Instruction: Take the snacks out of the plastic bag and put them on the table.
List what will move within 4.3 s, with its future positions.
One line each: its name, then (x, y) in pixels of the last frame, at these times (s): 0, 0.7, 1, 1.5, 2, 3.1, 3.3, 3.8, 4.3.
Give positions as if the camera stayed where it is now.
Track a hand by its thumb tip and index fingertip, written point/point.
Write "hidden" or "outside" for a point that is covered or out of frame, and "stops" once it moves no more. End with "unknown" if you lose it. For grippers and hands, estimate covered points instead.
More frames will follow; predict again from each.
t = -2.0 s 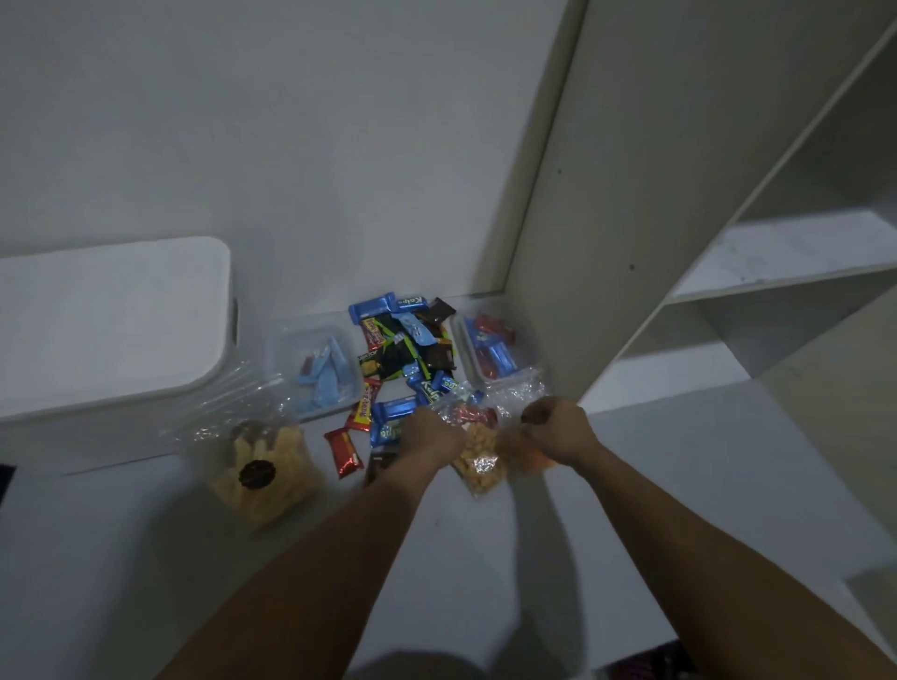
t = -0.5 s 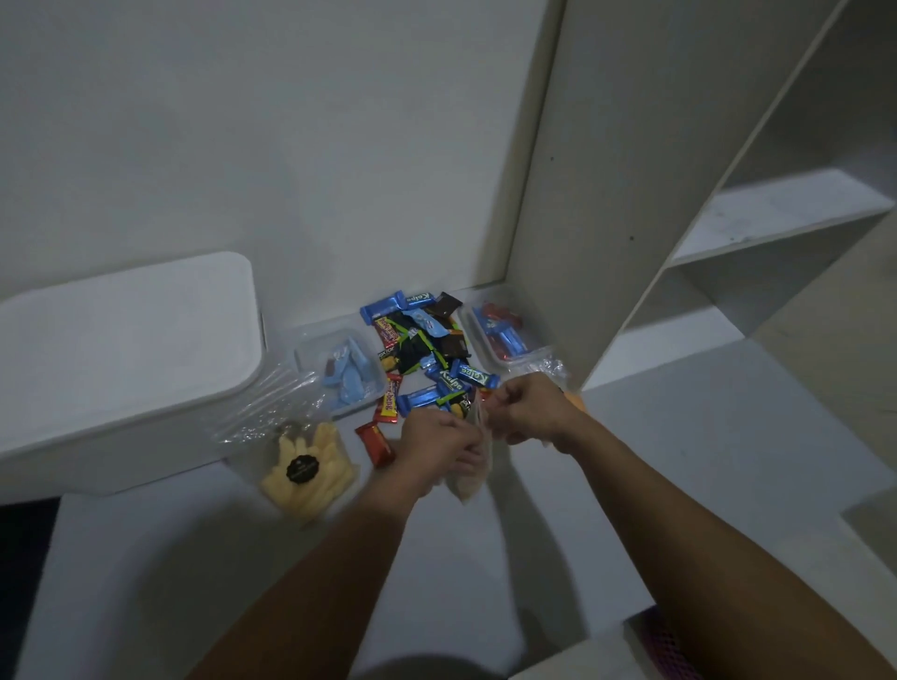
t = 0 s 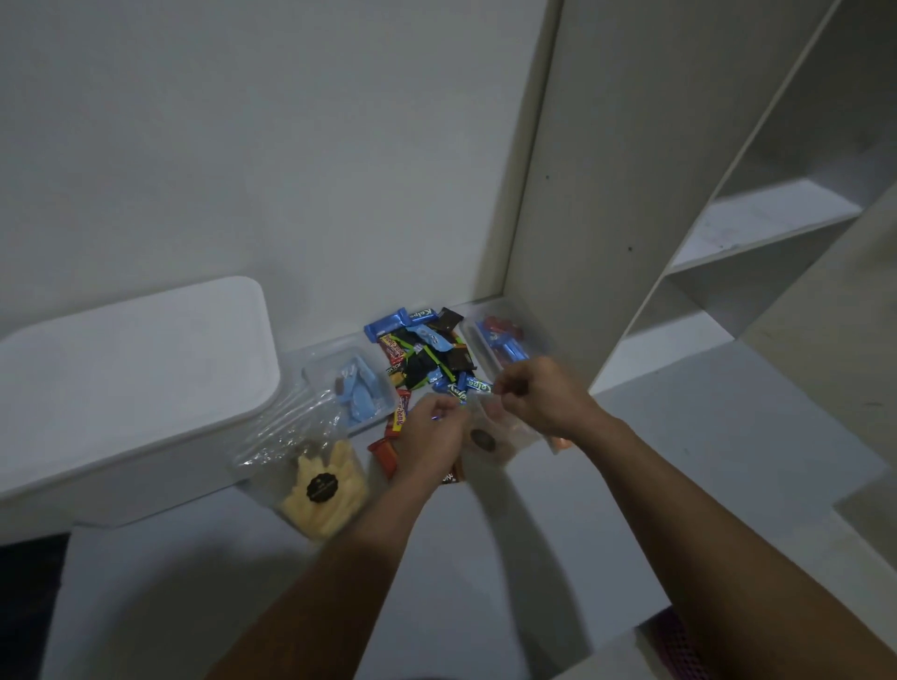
small zip bag of golden-brown snacks: (491, 432) (440, 423) (409, 421) (369, 416) (364, 414) (361, 430) (362, 410) (357, 417) (365, 420)
left hand: (479, 410)/(470, 408) (413, 379)/(423, 382) (375, 380)/(383, 383) (345, 385)/(346, 383) (349, 379)/(350, 377) (351, 372)/(353, 372) (340, 369)/(341, 368) (351, 369)/(348, 369) (371, 372)/(367, 370)
right hand: (507, 400)/(493, 399) (457, 390)/(446, 375) (421, 381)/(412, 344) (382, 376)/(378, 345) (374, 379)/(379, 344) (362, 377)/(362, 331) (382, 372)/(375, 336) (388, 368)/(382, 330) (384, 374)/(374, 336)

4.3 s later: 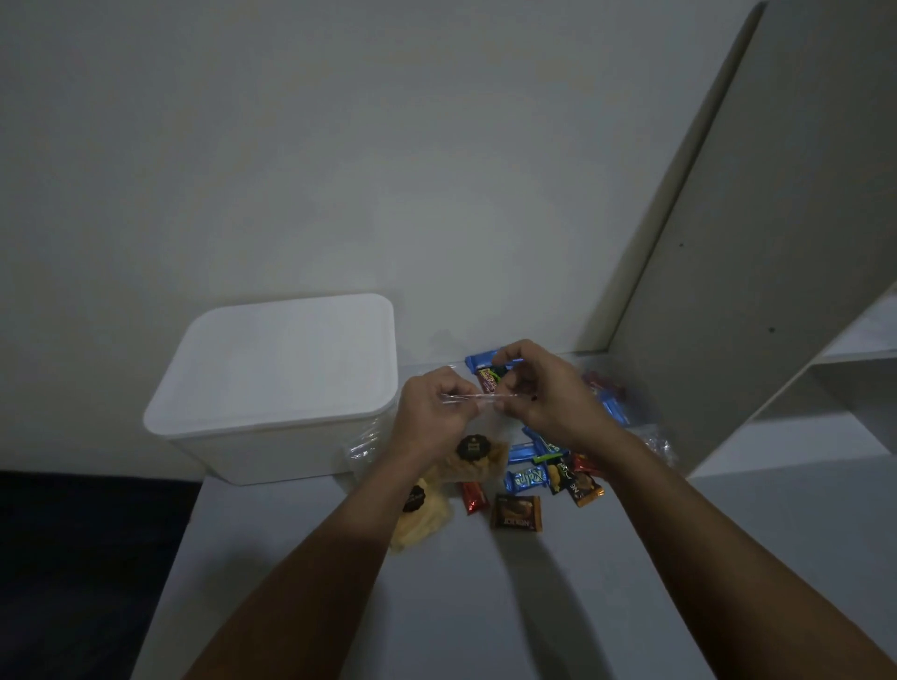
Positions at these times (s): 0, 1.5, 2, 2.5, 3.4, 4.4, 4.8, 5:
small zip bag of golden-brown snacks: (474, 443) (479, 431) (480, 437) (473, 456) (436, 519) (442, 525) stops
small zip bag of orange snacks: (659, 449) (659, 449) (659, 449) (659, 449) (659, 449) (760, 447) (771, 446) (773, 440)
left hand: (485, 400)/(481, 397) (470, 391)/(474, 400) (463, 409)/(474, 417) (451, 431)/(458, 424) (423, 496)/(395, 475) (668, 504)/(662, 486) (647, 496)/(653, 480) (631, 473)/(646, 465)
right hand: (496, 404)/(495, 367) (499, 411)/(507, 375) (501, 405)/(507, 383) (496, 412)/(504, 390) (472, 471)/(466, 470) (675, 487)/(691, 478) (670, 499)/(669, 492) (658, 489)/(658, 480)

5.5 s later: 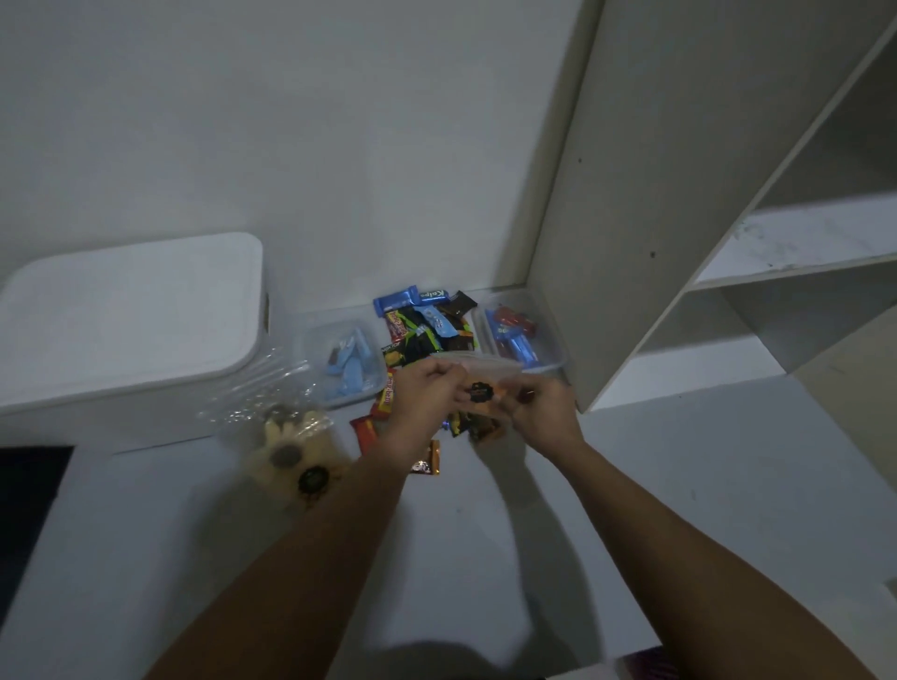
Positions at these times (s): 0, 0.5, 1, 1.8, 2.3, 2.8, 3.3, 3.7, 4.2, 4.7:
small zip bag of orange snacks: (482, 391) (354, 409) (319, 425) (296, 404) (293, 405) (294, 408) (290, 410) (291, 408) (281, 408) (283, 410)
left hand: (463, 367)/(467, 376) (397, 374)/(398, 374) (360, 385)/(360, 379) (347, 347)/(347, 344) (358, 334)/(358, 334) (372, 342)/(372, 336) (369, 340)/(369, 336) (361, 339)/(359, 337) (361, 340)/(363, 335) (369, 342)/(363, 338)
right hand: (493, 399)/(495, 393) (415, 370)/(413, 361) (399, 358)/(399, 366) (387, 351)/(391, 352) (383, 342)/(386, 341) (388, 342)/(390, 343) (381, 345)/(380, 345) (390, 344)/(390, 345) (397, 346)/(392, 348) (399, 350)/(399, 350)

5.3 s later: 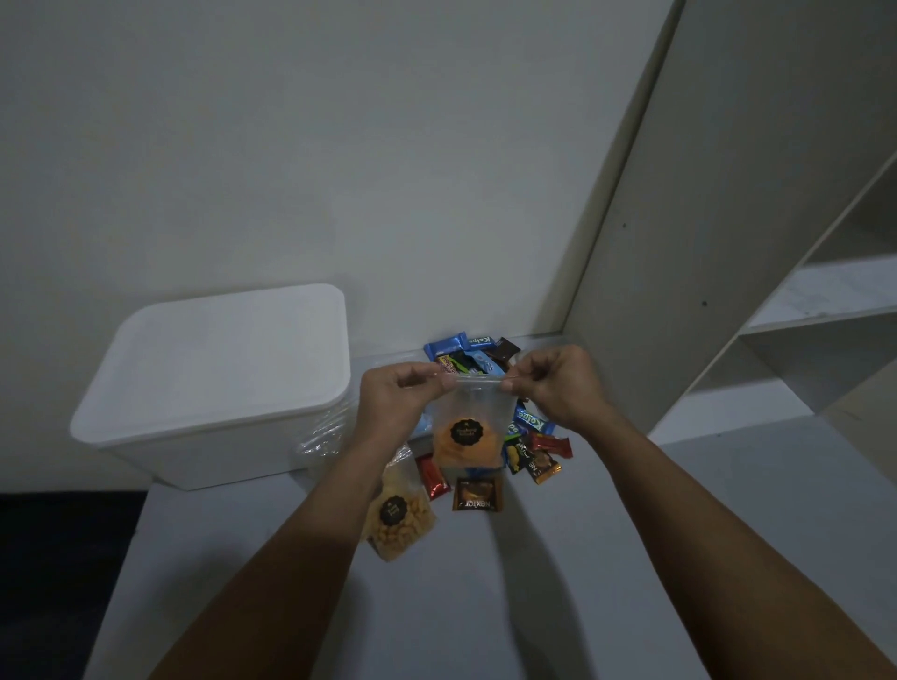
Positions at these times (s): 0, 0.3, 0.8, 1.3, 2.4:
small zip bag of orange snacks: (468, 426) (460, 415) (455, 422) (451, 446) (421, 524)
left hand: (457, 379)/(447, 368) (447, 367)/(443, 398) (446, 391)/(451, 394) (418, 425)/(423, 402) (373, 507)/(366, 509)
right hand: (500, 385)/(506, 383) (486, 387)/(487, 383) (478, 390)/(477, 396) (471, 392)/(478, 408) (432, 471)/(424, 458)

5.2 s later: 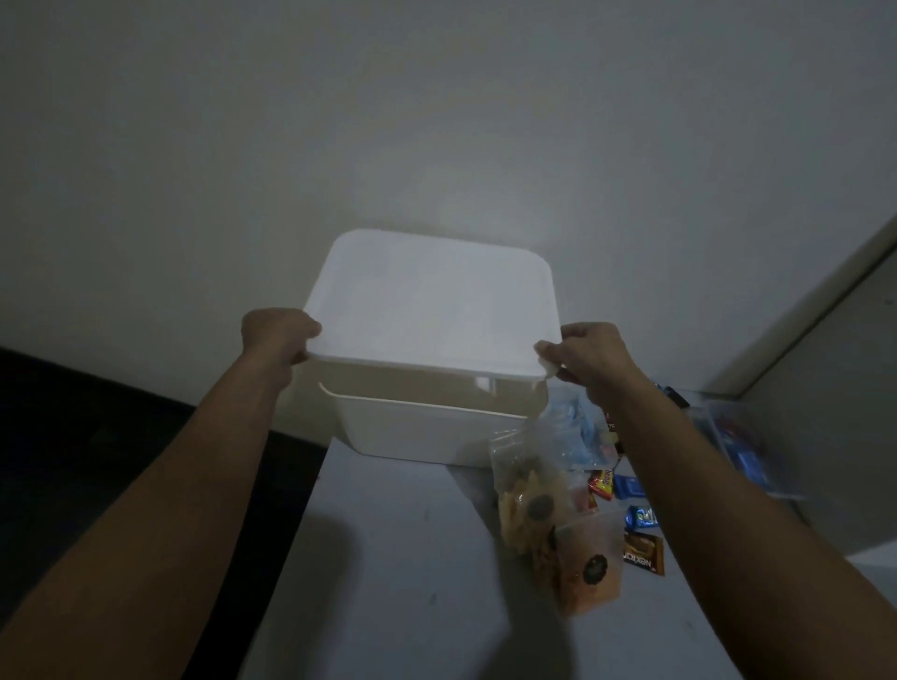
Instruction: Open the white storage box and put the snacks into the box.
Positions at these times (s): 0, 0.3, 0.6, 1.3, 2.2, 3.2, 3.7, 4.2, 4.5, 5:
small zip bag of golden-brown snacks: (544, 524) (544, 524) (544, 524) (544, 524) (544, 524) (532, 356) (480, 352) (478, 377) (493, 369) (496, 372)
small zip bag of orange snacks: (591, 562) (591, 562) (591, 562) (591, 562) (591, 562) (613, 353) (519, 338) (517, 355) (527, 350) (533, 365)
white storage box lid: (432, 304) (408, 347) (373, 422) (373, 581) (401, 572) stops
left hand: (315, 327)/(307, 326) (294, 315)/(280, 337) (231, 376)/(221, 406) (291, 543)/(263, 563) (506, 500)/(506, 489) (533, 310)/(522, 316) (474, 326)/(475, 329) (498, 348)/(492, 363) (498, 346)/(508, 359) (502, 347)/(496, 360)
right hand: (538, 347)/(550, 340) (524, 383)/(537, 355) (495, 430)/(505, 428) (491, 610)/(494, 593) (591, 507)/(585, 482) (645, 308)/(635, 310) (531, 310)/(526, 320) (505, 333)/(515, 328) (532, 320)/(525, 309) (577, 407)/(554, 389)

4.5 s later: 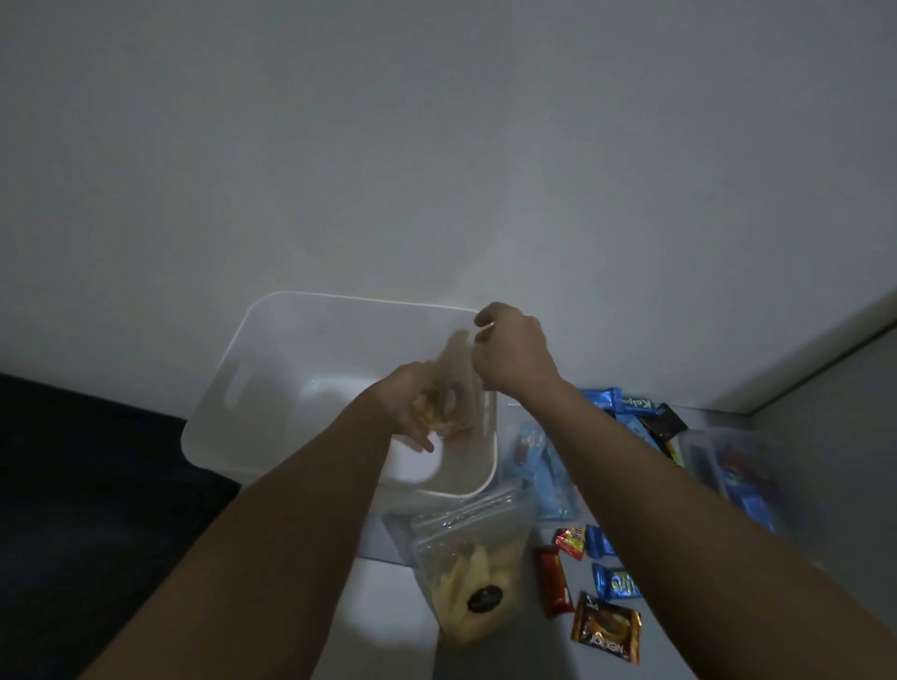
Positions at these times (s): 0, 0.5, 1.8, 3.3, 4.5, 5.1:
small zip bag of orange snacks: (469, 395) (472, 423) (472, 423) hidden hidden hidden
large zip bag of yellow chips: (475, 575) (475, 575) (570, 586) (458, 434) (463, 428) (463, 428)
large zip bag of dark snacks: hidden hidden (437, 633) (433, 440) stops
left hand: (439, 377)/(450, 396) (443, 380)/(433, 399) (443, 545)/(436, 551) (434, 481)/(422, 472) (369, 517)/(340, 540) (543, 566)/(526, 555)
right hand: (482, 347)/(476, 326) (535, 468)/(510, 437) (649, 562)/(644, 558) (460, 440)/(469, 411) (449, 547)/(471, 530) (630, 592)/(655, 610)

